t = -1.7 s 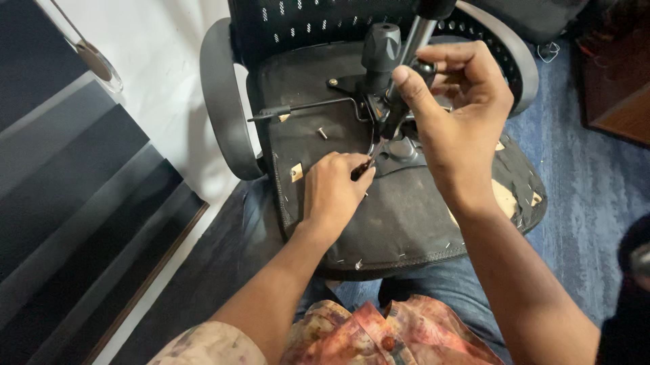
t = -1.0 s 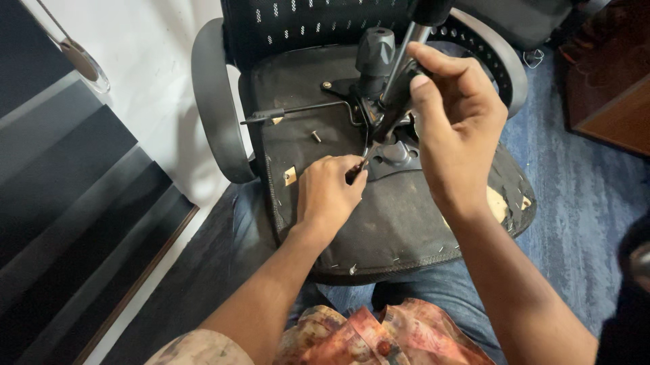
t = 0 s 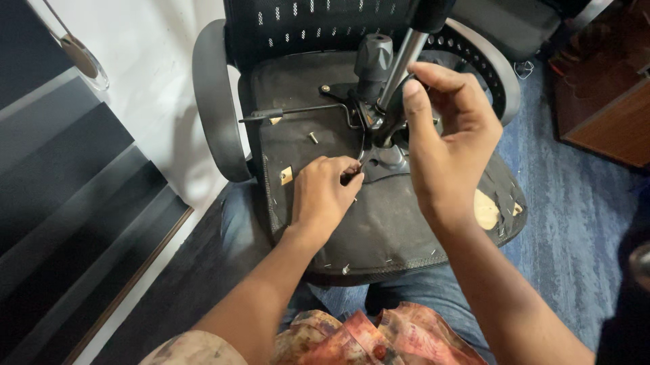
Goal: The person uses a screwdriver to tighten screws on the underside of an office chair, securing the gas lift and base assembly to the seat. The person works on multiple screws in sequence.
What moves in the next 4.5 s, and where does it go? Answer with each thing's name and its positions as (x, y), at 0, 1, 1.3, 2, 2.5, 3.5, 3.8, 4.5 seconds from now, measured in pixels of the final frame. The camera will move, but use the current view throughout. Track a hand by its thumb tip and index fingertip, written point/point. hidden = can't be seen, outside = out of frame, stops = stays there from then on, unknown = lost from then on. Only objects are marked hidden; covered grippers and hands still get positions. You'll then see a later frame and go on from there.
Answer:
black-handled screwdriver: (392, 114) (393, 125) (391, 117) (395, 127) (395, 121) (389, 119) (388, 117) (396, 123)
right hand: (410, 84)/(413, 73) (399, 92)/(417, 87) (410, 96)/(414, 84) (403, 94)/(425, 90) (408, 97)/(418, 76) (402, 105)/(409, 82) (407, 85)/(410, 76) (400, 85)/(421, 83)

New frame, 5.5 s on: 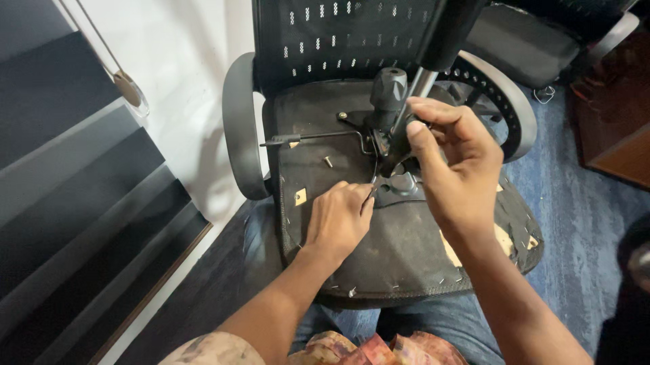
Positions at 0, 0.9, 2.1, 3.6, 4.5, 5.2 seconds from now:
black-handled screwdriver: (397, 149) (403, 149) (405, 151) (394, 162) (401, 159) (414, 147)
right hand: (416, 135)/(419, 122) (417, 132)/(425, 123) (412, 123)/(425, 119) (397, 136)/(411, 132) (401, 130)/(419, 115) (440, 118)/(434, 106)

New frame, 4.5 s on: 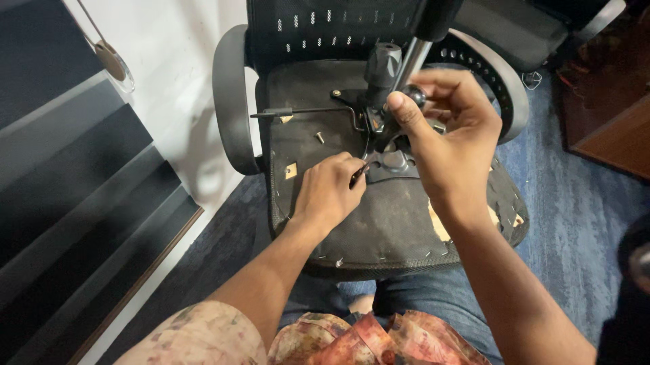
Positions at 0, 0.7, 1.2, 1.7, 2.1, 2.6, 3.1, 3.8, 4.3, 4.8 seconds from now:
black-handled screwdriver: (391, 127) (405, 116) (411, 114) (403, 119) (405, 115) (402, 121) (398, 128) (396, 127) (395, 119) (395, 127)
right hand: (391, 96)/(410, 82) (431, 85)/(426, 73) (434, 90)/(432, 70) (409, 97)/(428, 82) (421, 89)/(424, 69) (415, 87)/(422, 82) (400, 98)/(419, 88) (414, 94)/(414, 93) (413, 102)/(415, 90) (399, 90)/(410, 87)

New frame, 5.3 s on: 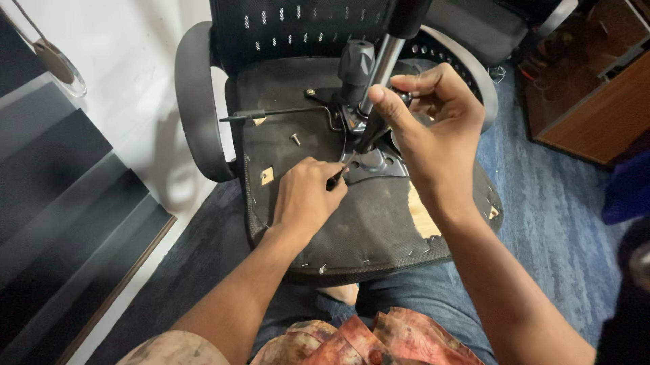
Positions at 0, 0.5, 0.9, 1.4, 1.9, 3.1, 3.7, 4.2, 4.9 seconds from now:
black-handled screwdriver: (373, 129) (371, 126) (368, 125) (368, 121) (369, 121) (362, 117) (364, 116) (363, 116) (368, 112)
right hand: (375, 91)/(396, 91) (384, 92)/(389, 90) (377, 93)/(391, 91) (389, 95)/(397, 92) (388, 88)/(390, 84) (377, 94)/(381, 83) (373, 101)/(381, 82) (370, 87)/(379, 79) (387, 89)/(387, 72)

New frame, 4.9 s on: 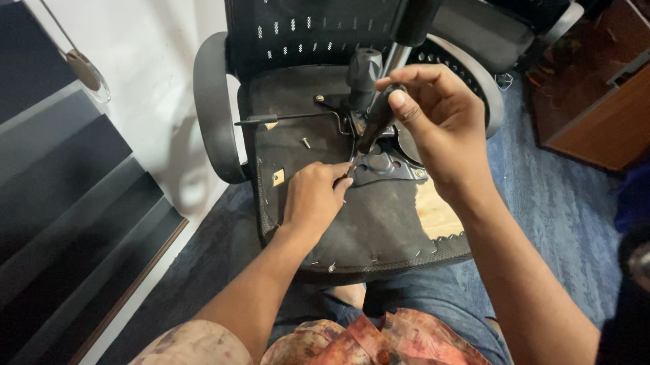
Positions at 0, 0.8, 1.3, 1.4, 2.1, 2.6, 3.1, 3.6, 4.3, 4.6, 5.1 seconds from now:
right hand: (395, 98)/(395, 82) (388, 93)/(389, 87) (376, 101)/(381, 88) (380, 99)/(401, 90) (378, 107)/(389, 91) (371, 94)/(390, 87) (371, 96)/(395, 86) (372, 83)/(383, 83) (375, 97)/(378, 89) (375, 94)/(377, 87) (378, 103)/(387, 95)

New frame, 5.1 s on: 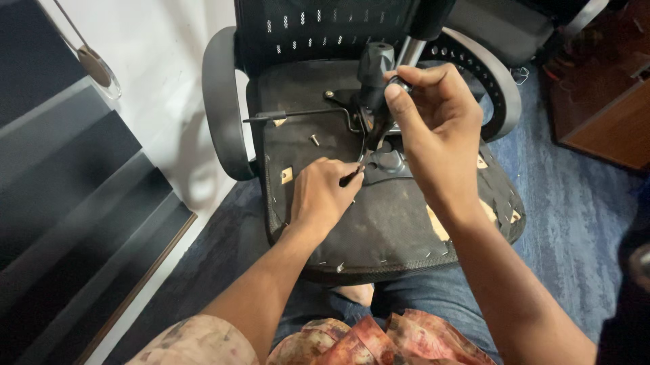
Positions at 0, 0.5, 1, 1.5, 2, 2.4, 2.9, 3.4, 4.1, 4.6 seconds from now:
right hand: (395, 97)/(405, 89) (398, 89)/(406, 83) (394, 92)/(407, 82) (393, 91)/(406, 87) (395, 91)/(409, 86) (388, 98)/(408, 86) (394, 95)/(409, 88) (382, 97)/(412, 95) (381, 99)/(409, 93) (372, 98)/(386, 87)

